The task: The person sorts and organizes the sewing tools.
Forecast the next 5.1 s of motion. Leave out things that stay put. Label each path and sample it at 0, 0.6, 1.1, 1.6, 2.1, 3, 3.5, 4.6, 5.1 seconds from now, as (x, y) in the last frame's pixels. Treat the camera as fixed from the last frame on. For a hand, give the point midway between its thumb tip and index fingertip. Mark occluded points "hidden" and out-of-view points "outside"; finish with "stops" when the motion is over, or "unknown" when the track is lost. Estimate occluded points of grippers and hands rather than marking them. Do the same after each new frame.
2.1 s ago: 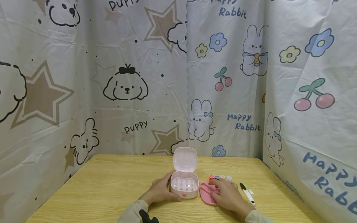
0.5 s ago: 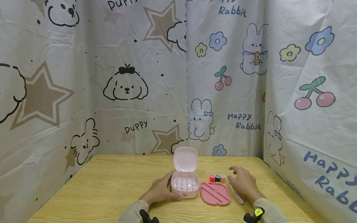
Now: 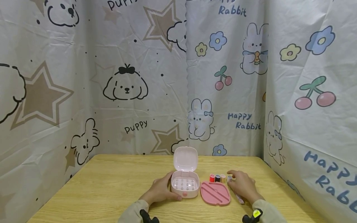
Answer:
white thread spool: (230, 179) (230, 178) (230, 178) (231, 177) (231, 176) (229, 175) (228, 174) (228, 173) (226, 171)
right hand: (226, 176) (226, 176) (226, 176) (228, 175) (227, 173) (224, 173) (224, 173) (224, 171) (222, 170)

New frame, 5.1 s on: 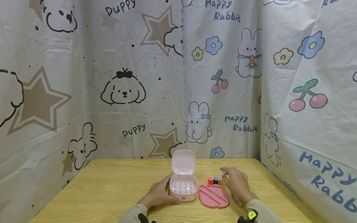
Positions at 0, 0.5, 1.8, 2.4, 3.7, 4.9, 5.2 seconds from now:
white thread spool: (224, 173) (222, 173) (204, 172) (195, 173) (191, 178) stops
right hand: (220, 172) (217, 171) (200, 170) (191, 171) (188, 177) stops

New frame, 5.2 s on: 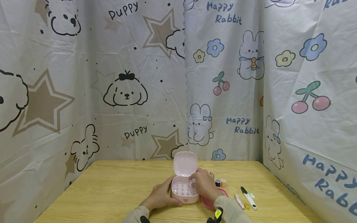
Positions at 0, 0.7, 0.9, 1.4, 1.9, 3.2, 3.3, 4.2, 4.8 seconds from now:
right hand: (190, 180) (190, 181) (190, 181) (190, 181) (190, 181) (191, 176) (192, 175) (201, 168) (212, 167)

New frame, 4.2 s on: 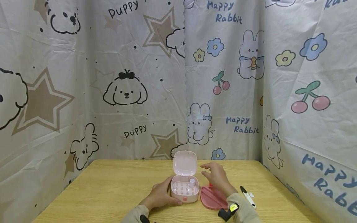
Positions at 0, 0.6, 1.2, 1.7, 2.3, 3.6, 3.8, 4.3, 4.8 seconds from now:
light orange thread spool: (223, 182) (223, 182) (223, 182) (223, 182) (223, 182) (224, 181) (224, 180) (224, 178) (222, 173)
right hand: (200, 168) (212, 166) (219, 170) (219, 175) (219, 178) (221, 179) (221, 178) (221, 176) (218, 172)

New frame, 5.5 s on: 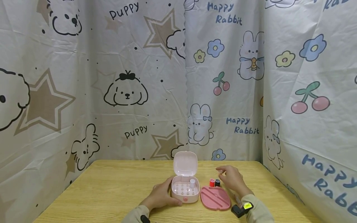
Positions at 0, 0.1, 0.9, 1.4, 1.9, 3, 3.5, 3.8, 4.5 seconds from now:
light orange thread spool: (220, 172) (220, 172) (215, 171) (212, 171) (207, 172) (190, 174) (187, 177) (186, 179) (186, 181)
right hand: (217, 171) (216, 170) (211, 169) (208, 170) (203, 170) (187, 173) (185, 176) (185, 178) (185, 179)

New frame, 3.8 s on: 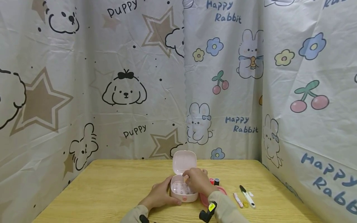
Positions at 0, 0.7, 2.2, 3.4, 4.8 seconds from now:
right hand: (184, 177) (185, 178) (185, 179) (183, 177) (198, 170)

